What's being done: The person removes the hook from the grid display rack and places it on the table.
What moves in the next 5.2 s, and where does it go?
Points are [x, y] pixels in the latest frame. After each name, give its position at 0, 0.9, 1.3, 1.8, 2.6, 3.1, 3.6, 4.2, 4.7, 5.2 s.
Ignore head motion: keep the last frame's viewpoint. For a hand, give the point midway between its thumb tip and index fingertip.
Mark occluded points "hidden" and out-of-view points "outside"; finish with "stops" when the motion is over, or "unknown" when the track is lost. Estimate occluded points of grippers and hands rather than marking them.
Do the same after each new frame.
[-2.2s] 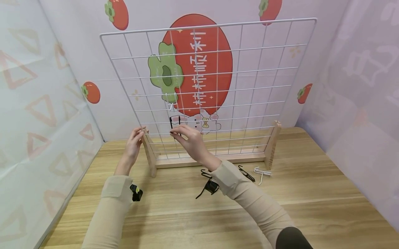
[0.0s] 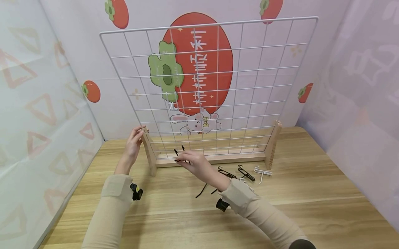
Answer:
black metal hook: [180, 155] [184, 164] [184, 167] [184, 170] [183, 176] [182, 177] [183, 180] [183, 182] stops
right hand: [176, 164] [180, 171] [181, 173] [181, 175] [179, 180] [178, 181] [177, 185] [178, 189] [179, 186] [180, 181]

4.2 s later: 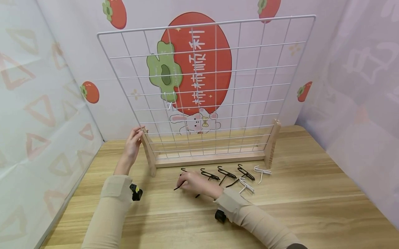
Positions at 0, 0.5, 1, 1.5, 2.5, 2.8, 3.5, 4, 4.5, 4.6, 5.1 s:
right hand: [178, 189] [178, 186] [179, 181] [180, 175] [179, 153] [179, 147] [177, 129] [174, 117] [169, 111] [169, 111] [166, 111]

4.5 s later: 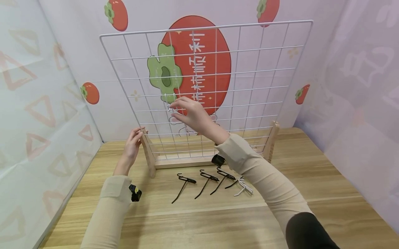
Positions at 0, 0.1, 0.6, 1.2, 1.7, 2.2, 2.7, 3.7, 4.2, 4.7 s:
white metal hook: [170, 105] [170, 105] [170, 105] [170, 103] [171, 98] [172, 98] [175, 105] [182, 124] [186, 132] [190, 142]
right hand: [170, 112] [169, 112] [167, 112] [167, 109] [168, 104] [169, 106] [173, 113] [182, 131] [187, 140] [191, 151]

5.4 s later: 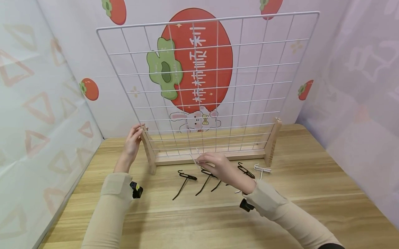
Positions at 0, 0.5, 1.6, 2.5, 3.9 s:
white metal hook: [198, 157] [205, 166] [217, 180] [222, 188] [217, 192]
right hand: [198, 165] [207, 173] [218, 189] [220, 194] [214, 196]

